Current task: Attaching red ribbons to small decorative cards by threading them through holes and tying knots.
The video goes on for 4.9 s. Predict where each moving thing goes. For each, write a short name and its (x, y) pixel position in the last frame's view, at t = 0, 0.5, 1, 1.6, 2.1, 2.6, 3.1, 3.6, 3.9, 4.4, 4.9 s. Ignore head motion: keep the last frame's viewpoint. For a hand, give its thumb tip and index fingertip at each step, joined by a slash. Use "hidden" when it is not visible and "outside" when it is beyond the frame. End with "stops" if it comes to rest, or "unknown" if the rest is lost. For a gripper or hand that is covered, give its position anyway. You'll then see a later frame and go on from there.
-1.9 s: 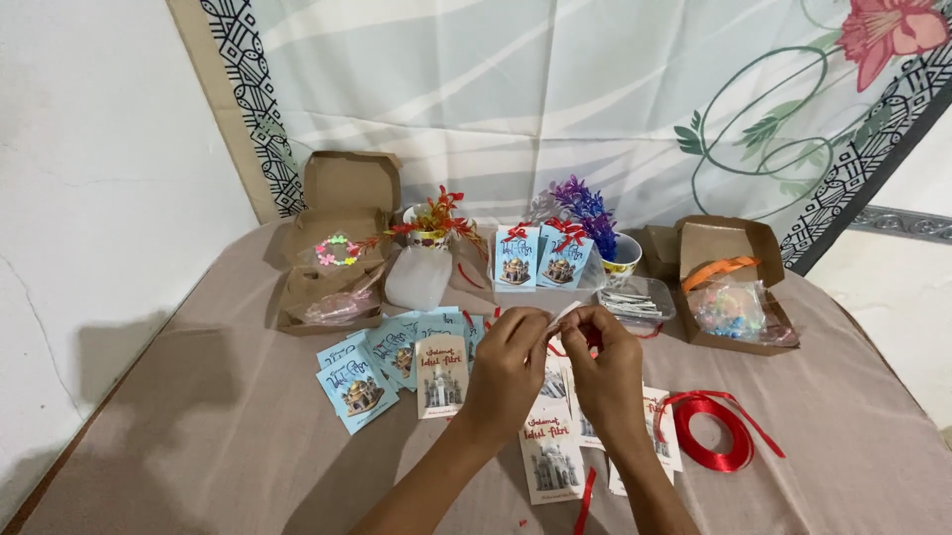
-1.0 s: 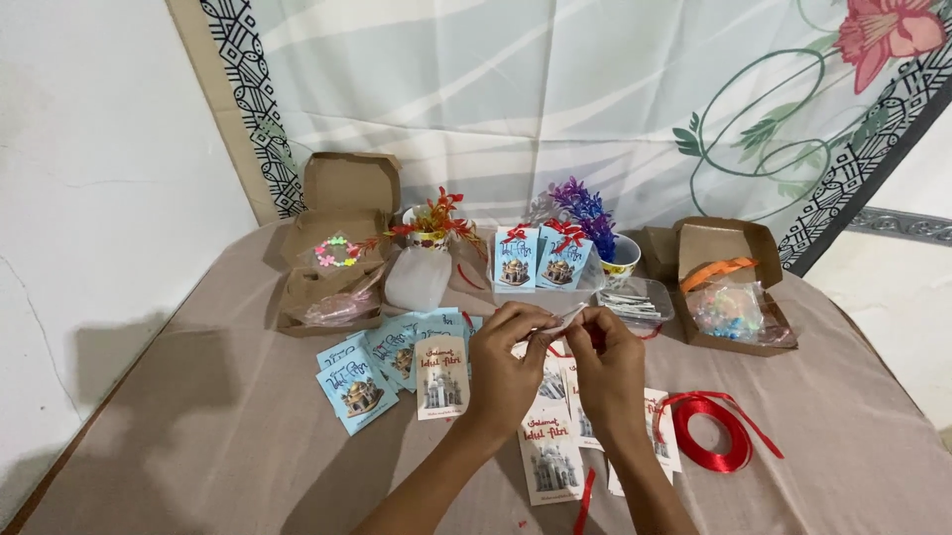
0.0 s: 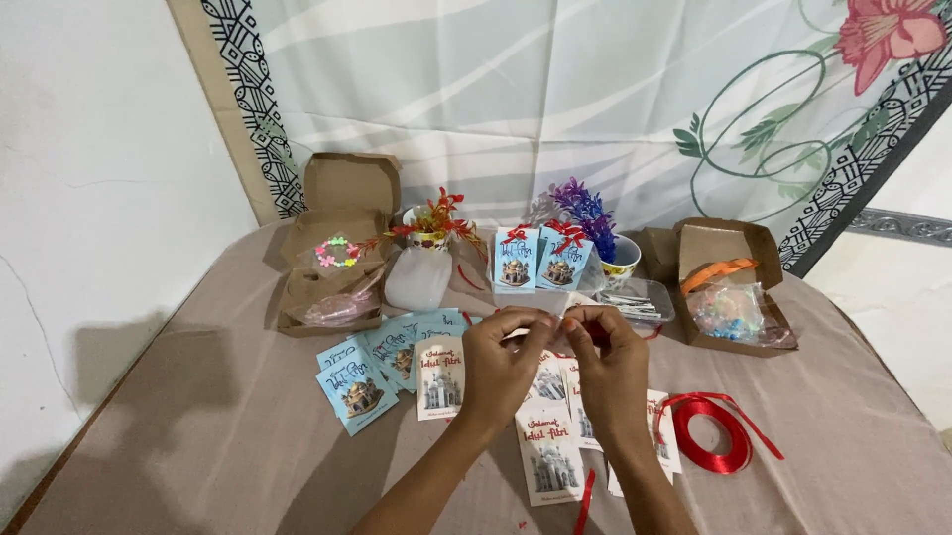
white Idul Fitri card envelope: (571, 312) (563, 318) (561, 317) (563, 318) (558, 315) (559, 318) (550, 318) (551, 320) (551, 327) stops

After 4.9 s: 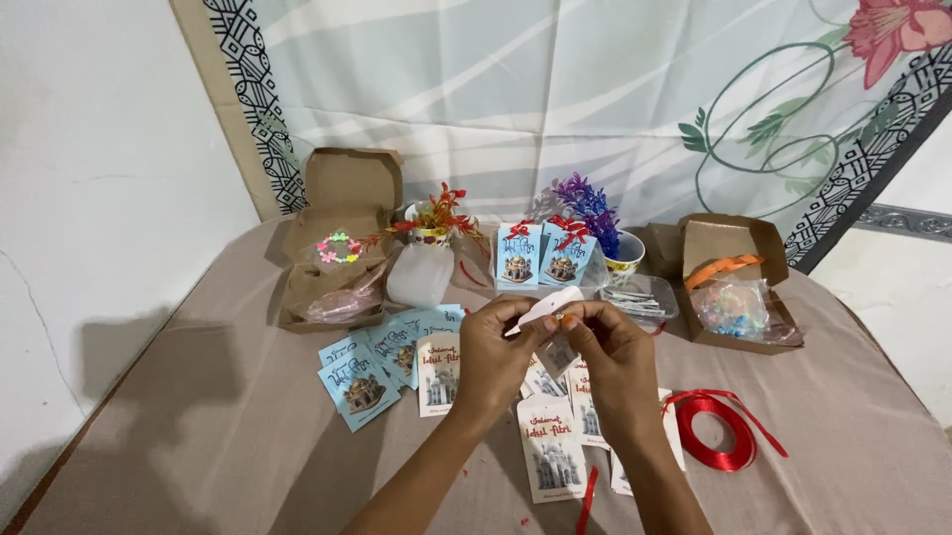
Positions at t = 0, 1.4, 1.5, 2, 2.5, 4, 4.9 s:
white Idul Fitri card envelope: (556, 330) (557, 318) (558, 318) (570, 318) (568, 319) (568, 355) (573, 362)
left hand: (560, 318)/(554, 308) (565, 318)/(560, 308) (565, 319)/(564, 313) (556, 315)/(566, 312) (547, 325)/(559, 309) (572, 330)/(579, 319) (554, 323)/(561, 313)
right hand: (565, 319)/(559, 318) (575, 318)/(567, 321) (576, 319)/(569, 320) (577, 316)/(577, 310) (571, 322)/(572, 313) (580, 330)/(578, 323) (591, 327)/(584, 293)

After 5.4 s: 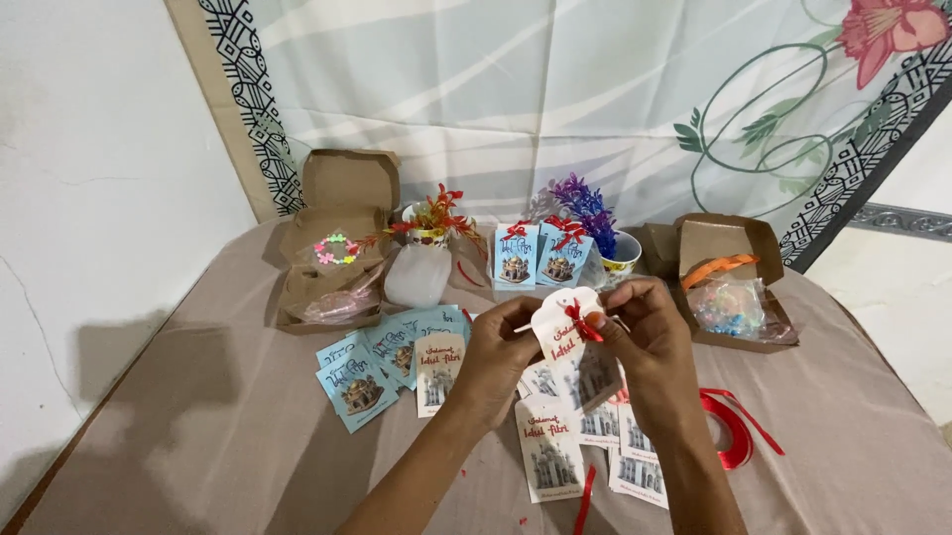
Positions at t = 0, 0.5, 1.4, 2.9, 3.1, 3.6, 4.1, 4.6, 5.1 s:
white Idul Fitri card envelope: (579, 354) (582, 358) (581, 355) (572, 365) (577, 368) (583, 386) (567, 427) (564, 440) (555, 430)
short red ribbon piece: (582, 322) (582, 326) (569, 319) (563, 322) (566, 322) (570, 335) (580, 367) (574, 383) (576, 385)
left hand: (564, 324)/(561, 312) (565, 339)/(565, 303) (559, 316)/(559, 303) (563, 321)/(570, 314) (569, 317)/(571, 314) (568, 335)/(569, 326) (565, 360)/(561, 353) (562, 376)/(550, 370) (558, 372)/(556, 368)
right hand: (595, 315)/(605, 300) (593, 319)/(582, 310) (600, 317)/(578, 301) (581, 324)/(575, 312) (580, 323)/(579, 313) (594, 328)/(572, 312) (588, 351)/(566, 340) (574, 365)/(555, 361) (576, 363)/(567, 372)

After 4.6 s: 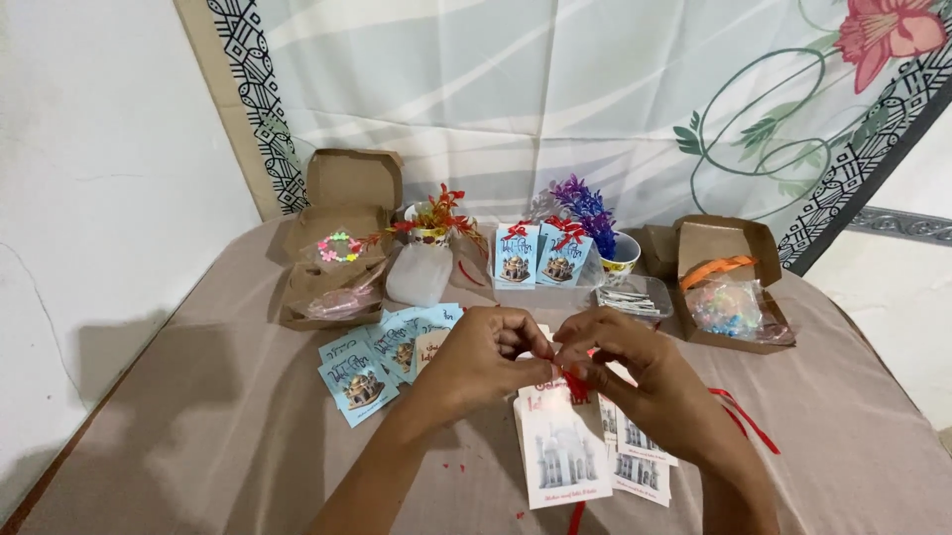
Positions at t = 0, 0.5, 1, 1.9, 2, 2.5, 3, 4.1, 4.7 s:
white Idul Fitri card envelope: (561, 435) (552, 425) (568, 426) (584, 409) (584, 409) (582, 406) (587, 396) stops
short red ribbon piece: (571, 379) (573, 382) (572, 373) (565, 359) (565, 359) (570, 357) (572, 351) stops
left hand: (559, 373)/(548, 367) (555, 369)/(553, 364) (559, 366)/(551, 360) (567, 373)/(576, 352) (567, 372)/(575, 351) (577, 368)/(577, 348) (575, 359)/(574, 350) (582, 358)/(585, 346) (581, 356)/(584, 345)
right hand: (571, 362)/(553, 358) (573, 360)/(564, 368) (584, 369)/(572, 367) (582, 354)/(584, 341) (581, 351)/(585, 347) (583, 354)/(582, 347) (593, 350)/(591, 341) (592, 353)/(593, 330) (590, 348)/(586, 341)

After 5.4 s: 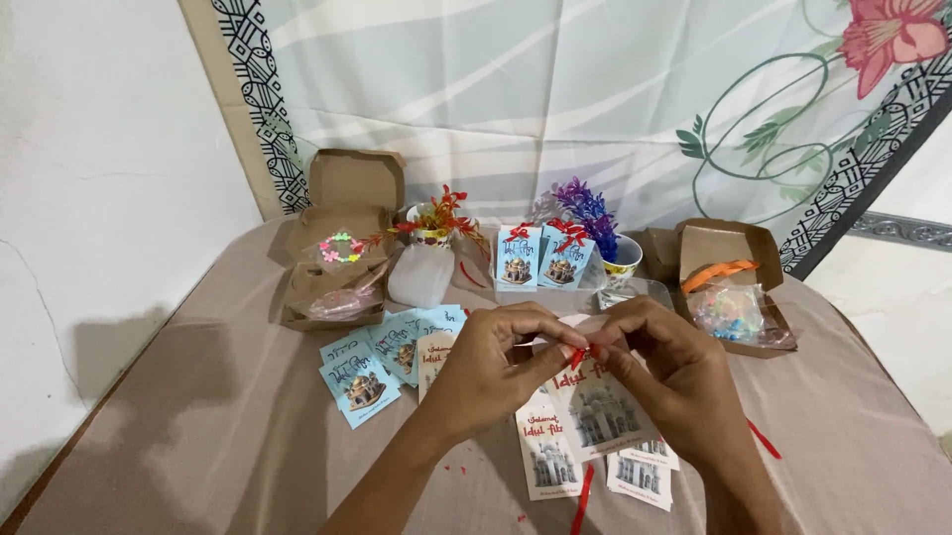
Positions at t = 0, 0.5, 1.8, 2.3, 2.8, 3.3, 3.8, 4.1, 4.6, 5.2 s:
white Idul Fitri card envelope: (597, 392) (593, 383) (565, 362) (557, 357) (560, 356) (563, 365) (567, 372) (566, 374) stops
short red ribbon piece: (580, 354) (590, 337) (569, 325) (568, 318) (572, 319) (574, 329) (568, 339) (565, 341) (561, 344) (571, 345)
left hand: (579, 346)/(591, 342) (578, 345)/(579, 333) (557, 321)/(561, 313) (556, 321)/(561, 314) (553, 323)/(561, 310) (557, 326)/(566, 315) (552, 327)/(563, 320) (558, 328)/(563, 325) (556, 332)/(565, 329) (568, 336)/(570, 327)
right hand: (597, 348)/(591, 341) (605, 345)/(605, 321) (588, 330)/(579, 328) (585, 327)/(574, 324) (597, 329)/(603, 311) (583, 336)/(589, 310) (594, 332)/(574, 320) (583, 335)/(572, 325) (584, 339)/(574, 331) (578, 331)/(573, 339)

